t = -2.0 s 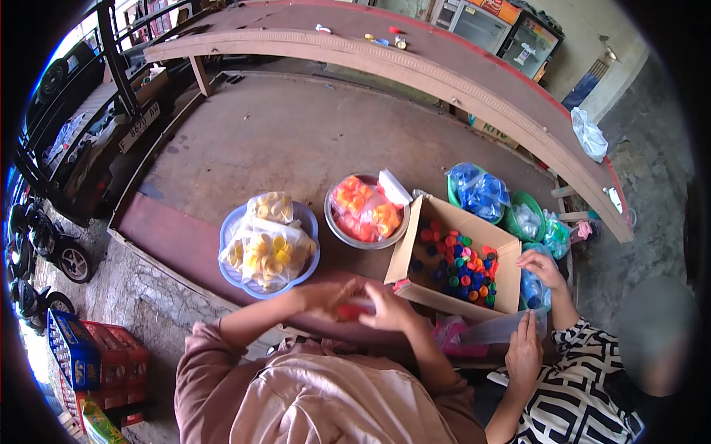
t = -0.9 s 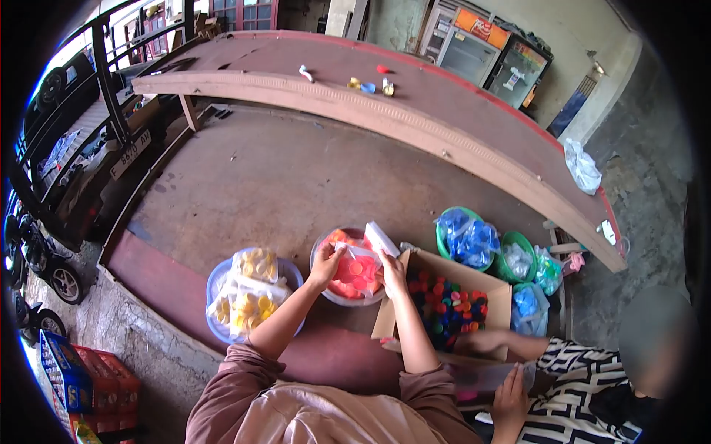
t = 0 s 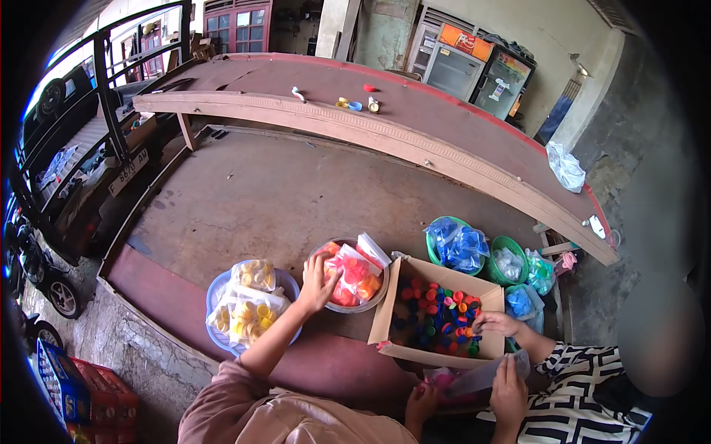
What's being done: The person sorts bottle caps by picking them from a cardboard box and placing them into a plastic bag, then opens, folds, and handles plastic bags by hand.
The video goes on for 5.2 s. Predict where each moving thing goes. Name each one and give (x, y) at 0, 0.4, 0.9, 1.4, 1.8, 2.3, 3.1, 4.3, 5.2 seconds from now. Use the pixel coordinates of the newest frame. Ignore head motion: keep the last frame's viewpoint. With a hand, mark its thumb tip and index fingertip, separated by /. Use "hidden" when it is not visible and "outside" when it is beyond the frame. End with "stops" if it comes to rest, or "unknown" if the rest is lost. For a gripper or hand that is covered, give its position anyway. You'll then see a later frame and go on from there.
pink packet of plastic bags: (447, 383) (440, 395) (448, 396) (447, 392) (444, 395) (449, 397) (398, 392) (394, 397) (407, 381)
left hand: (340, 273)/(330, 256) (317, 352)/(313, 338) (335, 383)/(335, 370) (317, 379)/(317, 367) (325, 380)/(324, 368) (343, 390)/(343, 376) (366, 397)/(372, 381) (369, 398)/(376, 390) (381, 390)/(387, 376)
right hand: (425, 389)/(433, 384) (433, 400)/(446, 396) (427, 397)/(435, 395) (451, 383)/(465, 375) (449, 379)/(451, 375) (441, 395)/(443, 396) (418, 390)/(421, 381) (405, 400)/(414, 403) (519, 384)/(514, 380)

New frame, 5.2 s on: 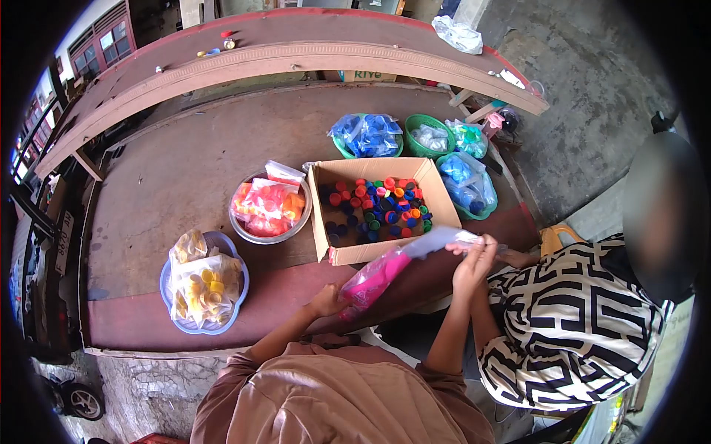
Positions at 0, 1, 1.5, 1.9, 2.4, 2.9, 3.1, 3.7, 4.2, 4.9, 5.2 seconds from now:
pink packet of plastic bags: (372, 283) (406, 281) stops
long clear plastic bag: (435, 240) (330, 279) (297, 286) (277, 281) (275, 279) (270, 275) (264, 269) (259, 270) (296, 279) (270, 275) (265, 276)
left hand: (352, 302)/(352, 286) (272, 251)/(327, 248) (259, 307)/(261, 298) (214, 295)/(221, 296) (232, 301)/(229, 291) (221, 301)/(218, 291) (205, 298)/(205, 293) (201, 301)/(196, 295) (251, 293)/(247, 291) (287, 292)/(276, 285) (253, 281)/(258, 280)
right hand: (481, 239)/(475, 237) (380, 283)/(392, 290) (336, 268)/(357, 239) (353, 253)/(360, 239) (330, 247)/(336, 240) (339, 239)/(344, 220) (343, 241)/(347, 219) (339, 243)/(337, 224) (317, 262)/(326, 225) (278, 293)/(273, 255) (284, 285)/(276, 269)

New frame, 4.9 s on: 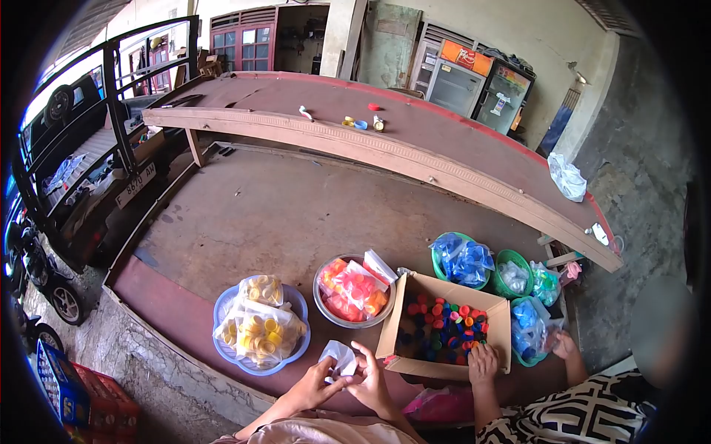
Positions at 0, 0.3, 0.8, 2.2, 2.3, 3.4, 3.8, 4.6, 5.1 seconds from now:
long clear plastic bag: (339, 360) (333, 358) (344, 367) (339, 378) (337, 381) (344, 359) (340, 360) (348, 356) (347, 391)
left hand: (348, 381)/(338, 369) (320, 356)/(325, 358) (347, 375)/(350, 385) (336, 377)/(329, 349) (332, 376)/(326, 348) (324, 366)/(321, 353) (330, 364)/(324, 358) (348, 383)/(347, 364) (351, 404)/(365, 365)
right hand: (339, 378)/(350, 346) (346, 372)/(346, 357) (361, 363)/(362, 353) (350, 366)/(333, 366) (345, 371)/(328, 367) (339, 383)/(340, 379) (339, 383)/(337, 373) (344, 370)/(356, 349) (346, 401)/(345, 380)

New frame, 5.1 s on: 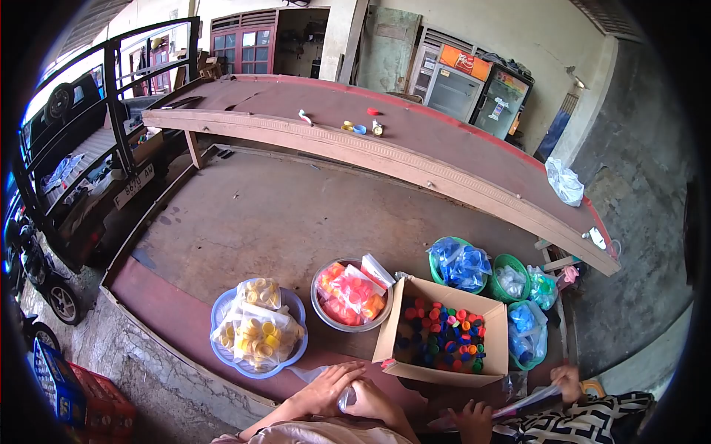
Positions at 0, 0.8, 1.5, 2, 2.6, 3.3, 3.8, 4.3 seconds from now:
long clear plastic bag: (344, 394) (344, 392) (337, 383) (338, 383) (341, 385) (351, 394) (355, 405) (343, 411)
left hand: (349, 408)/(363, 369) (344, 411)/(351, 360) (336, 399)/(339, 352) (340, 399)/(342, 351) (341, 397)/(347, 359) (346, 402)/(361, 371) (348, 420)/(369, 383) (338, 432)/(363, 399)
right hand: (344, 405)/(342, 384) (341, 403)/(338, 378) (348, 384)/(345, 374) (339, 396)/(337, 378) (341, 393)/(341, 369) (349, 400)/(353, 387) (353, 415)/(356, 396) (350, 430)/(345, 408)

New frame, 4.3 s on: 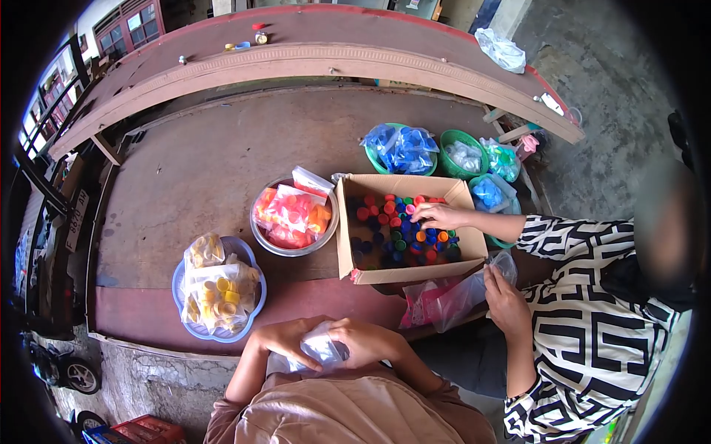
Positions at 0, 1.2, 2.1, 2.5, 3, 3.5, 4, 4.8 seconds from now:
long clear plastic bag: (318, 347) (317, 294) (310, 280) (307, 278) (312, 284) (303, 290) (303, 286) (300, 270)
orange bottle cap: hidden hidden hidden (398, 202) (408, 205) (389, 223) (313, 274) (283, 273)
left hand: (320, 374)/(336, 326) (320, 319)/(316, 270) (312, 305)/(307, 256) (309, 303)/(302, 254) (316, 306)/(308, 260) (311, 313)/(297, 265) (317, 307)/(291, 258) (323, 289)/(273, 242)
right hand: (332, 367)/(318, 344) (339, 271)/(335, 260) (392, 210)/(397, 201) (394, 203)/(396, 203) (411, 200)/(402, 201) (382, 223)/(386, 220) (319, 280)/(321, 273) (331, 261)/(320, 249)

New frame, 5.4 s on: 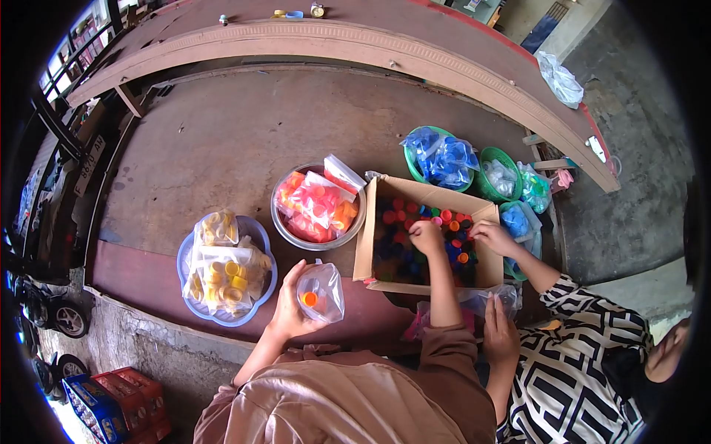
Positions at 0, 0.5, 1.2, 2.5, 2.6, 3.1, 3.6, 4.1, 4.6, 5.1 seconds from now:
long clear plastic bag: (320, 293) (319, 290) (327, 294) (333, 295) (331, 301) (331, 288) (330, 292) (337, 277) (340, 282) (337, 291)
red bottle cap: hidden hidden (320, 298) (323, 300) (319, 300) (323, 288) (321, 286) (330, 273) (331, 278) hidden
left hand: (335, 318)/(300, 261) (333, 317)/(299, 260) (341, 322)/(307, 261) (343, 321)/(316, 262) (342, 326)/(314, 279) (345, 313)/(307, 263) (341, 317)/(310, 263) (345, 304)/(321, 248) (345, 309)/(326, 255) (343, 316)/(324, 257)
right hand: (411, 237)/(411, 232) (413, 228)/(417, 226) (391, 246)/(390, 245) (426, 253)/(431, 249) (435, 259)/(442, 253) (429, 278)/(442, 265) (436, 254)/(439, 250) (418, 281)/(427, 273) (416, 269)/(422, 265) (411, 254)/(415, 251)

